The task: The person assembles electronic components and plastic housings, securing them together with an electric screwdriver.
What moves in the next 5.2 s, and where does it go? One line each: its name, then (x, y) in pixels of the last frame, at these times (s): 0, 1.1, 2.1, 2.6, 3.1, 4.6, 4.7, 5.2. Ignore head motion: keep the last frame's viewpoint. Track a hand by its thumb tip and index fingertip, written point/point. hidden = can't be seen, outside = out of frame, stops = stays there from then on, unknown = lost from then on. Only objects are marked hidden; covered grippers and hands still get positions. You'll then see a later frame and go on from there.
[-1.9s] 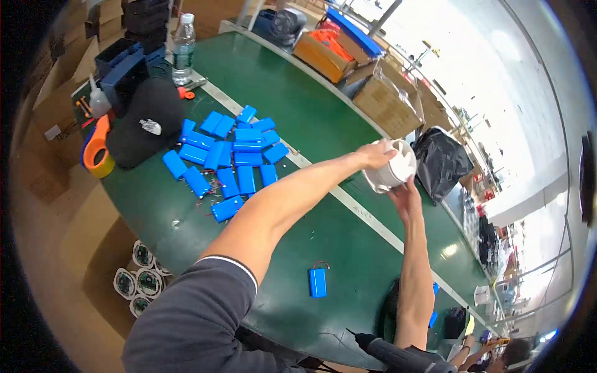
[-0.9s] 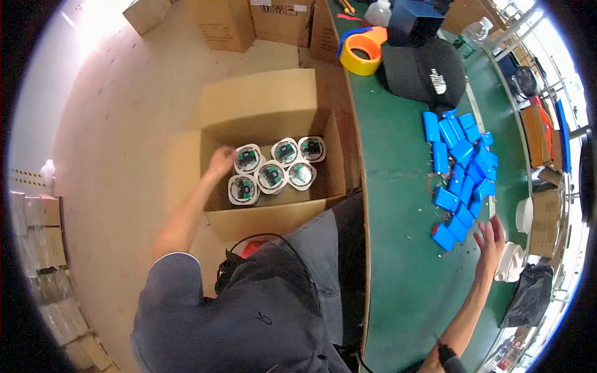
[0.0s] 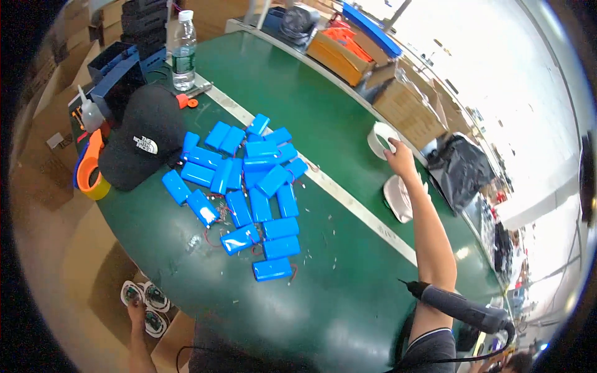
grey electric screwdriver: (457, 307) hidden hidden hidden (474, 371) (443, 327) (444, 328) (443, 320)
white fan housing with circuit board: (132, 294) (132, 294) (145, 291) (136, 282) (106, 290) hidden (446, 364) (439, 365)
left hand: (134, 297)/(133, 297) (147, 329)/(149, 330) (147, 288)/(144, 295) (137, 295)/(140, 296) (94, 304)/(93, 296) unknown
right hand: (386, 150)/(391, 138) (410, 314)/(406, 299) outside unknown

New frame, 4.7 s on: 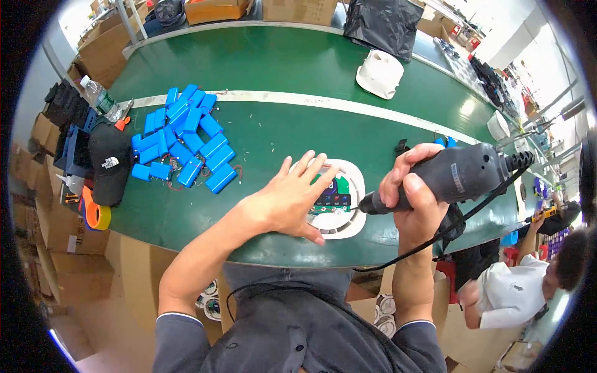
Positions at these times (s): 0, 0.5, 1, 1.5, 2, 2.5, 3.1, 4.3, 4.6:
grey electric screwdriver: (446, 177) (442, 161) (421, 155) (406, 134) (403, 184) (357, 197) (357, 202) (484, 214) (506, 226)
white fan housing with circuit board: (334, 199) (324, 208) (321, 208) (319, 208) (313, 214) (306, 217) (305, 218) (323, 212) (327, 198)
left hand: (315, 238)/(336, 166) (304, 229)/(317, 157) unknown
right hand: (405, 176)/(414, 153) (402, 158)/(411, 134) (383, 152)/(393, 130) (360, 137)/(367, 130) (361, 186)/(372, 163) (309, 205)/(322, 182) (314, 205)/(330, 179) (499, 210)/(495, 186) (520, 224)/(520, 204)

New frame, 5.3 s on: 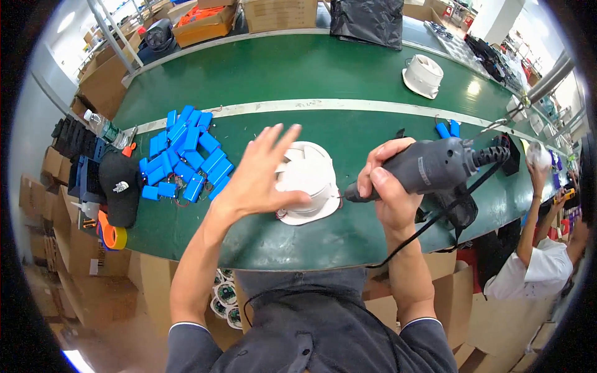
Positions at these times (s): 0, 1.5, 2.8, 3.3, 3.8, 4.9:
grey electric screwdriver: (420, 168) (421, 168) (400, 137) (400, 135) (365, 102) (407, 159)
white fan housing with circuit board: (306, 184) (308, 188) (318, 191) (318, 190) (318, 189) (318, 204)
left hand: (299, 181)/(289, 130) (308, 213)/(328, 159) (315, 216)/(333, 163) unknown
right hand: (371, 171)/(384, 152) (367, 161)/(384, 148) (355, 140)/(366, 127) (353, 139)/(363, 127) (336, 112)/(339, 115) (357, 167)/(369, 151)

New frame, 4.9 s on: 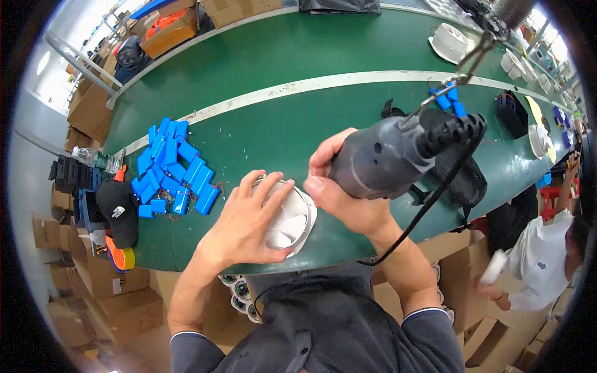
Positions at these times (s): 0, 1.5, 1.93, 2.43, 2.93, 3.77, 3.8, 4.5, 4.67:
grey electric screwdriver: (375, 162) (338, 138) (355, 167) (397, 156) (338, 150) (305, 162) (305, 162) (297, 161) (296, 156)
white fan housing with circuit board: (285, 217) (281, 218) (283, 226) (275, 224) (269, 226) (262, 227) (262, 227) (264, 227) (268, 227)
left hand: (285, 245)/(292, 185) (286, 242)/(289, 182) (299, 263)/(275, 193) (260, 258)/(279, 196) (262, 257)/(272, 205) (260, 257)/(268, 201) stops
right hand: (306, 183)/(318, 161) (290, 160)/(299, 155) (297, 184)/(309, 167) (314, 178)/(326, 153) (274, 186)/(280, 161) (259, 190)/(265, 168) (259, 190)/(265, 168) (259, 190)/(261, 165) (257, 191)/(260, 164)

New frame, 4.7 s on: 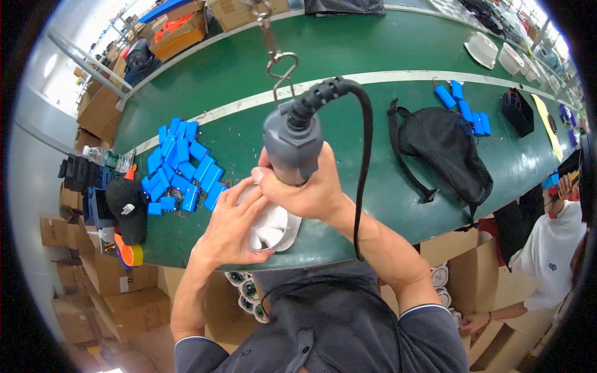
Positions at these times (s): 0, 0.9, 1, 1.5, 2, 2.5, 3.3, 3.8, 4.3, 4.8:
grey electric screwdriver: (292, 145) (371, 177) (378, 183) (346, 237) (361, 191) (300, 264) (300, 264) (442, 205) (483, 206) (437, 186)
white fan housing with circuit board: (270, 219) (251, 231) (246, 232) (219, 253) (219, 253) (249, 235) (215, 202) (192, 75) (255, 64) (249, 75)
white plastic ring: hidden (253, 222) (246, 219) (215, 175) (259, 217) (256, 223) (212, 196) (177, 79) (245, 51) hidden
blue battery pack: hidden hidden hidden hidden hidden hidden hidden (288, 192) (288, 192) (225, 198)
left hand: (265, 249)/(273, 193) (259, 254)/(255, 191) (250, 250)/(239, 184) (206, 146)/(223, 149) (279, 242)/(243, 190) (231, 243)/(233, 225) (216, 222)/(232, 203) (170, 110)/(195, 90) (244, 58)/(246, 69) (286, 195)/(272, 164)
right hand: (257, 180)/(260, 155) (294, 184)/(309, 158) (306, 179)/(323, 153) (314, 213)/(329, 187) (331, 192)/(343, 159) (296, 231)/(303, 201) (217, 265)/(204, 214) (365, 194)/(378, 176) (414, 196)/(434, 178) (370, 189)/(378, 163)

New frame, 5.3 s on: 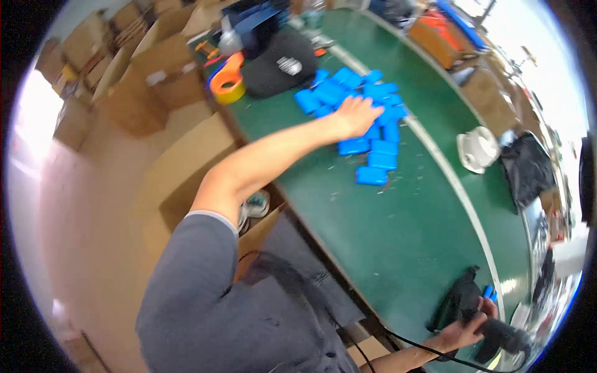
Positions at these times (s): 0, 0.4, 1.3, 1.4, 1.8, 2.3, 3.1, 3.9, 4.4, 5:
grey electric screwdriver: (494, 331) hidden hidden hidden (493, 307) (509, 321) (530, 270) (525, 269) (529, 258) (528, 270)
white fan housing with circuit board: (240, 181) (240, 181) (243, 196) (241, 186) (249, 173) (428, 254) (439, 245) (446, 241) (450, 239) (437, 244)
left hand: (371, 123)/(381, 111) (217, 130)/(214, 125) (232, 191)/(228, 192) (228, 181)/(228, 184) (220, 145)/(229, 137) (447, 234)/(441, 232) (442, 267)/(470, 217) unknown
right hand: (485, 312)/(490, 303) (478, 254)/(488, 262) (423, 173)/(439, 173) (453, 223)/(465, 221) (492, 297)/(507, 282) (504, 310)/(511, 301) (522, 253)/(526, 249) (516, 254)/(522, 251) (517, 241)/(518, 243) (520, 253)/(524, 249)

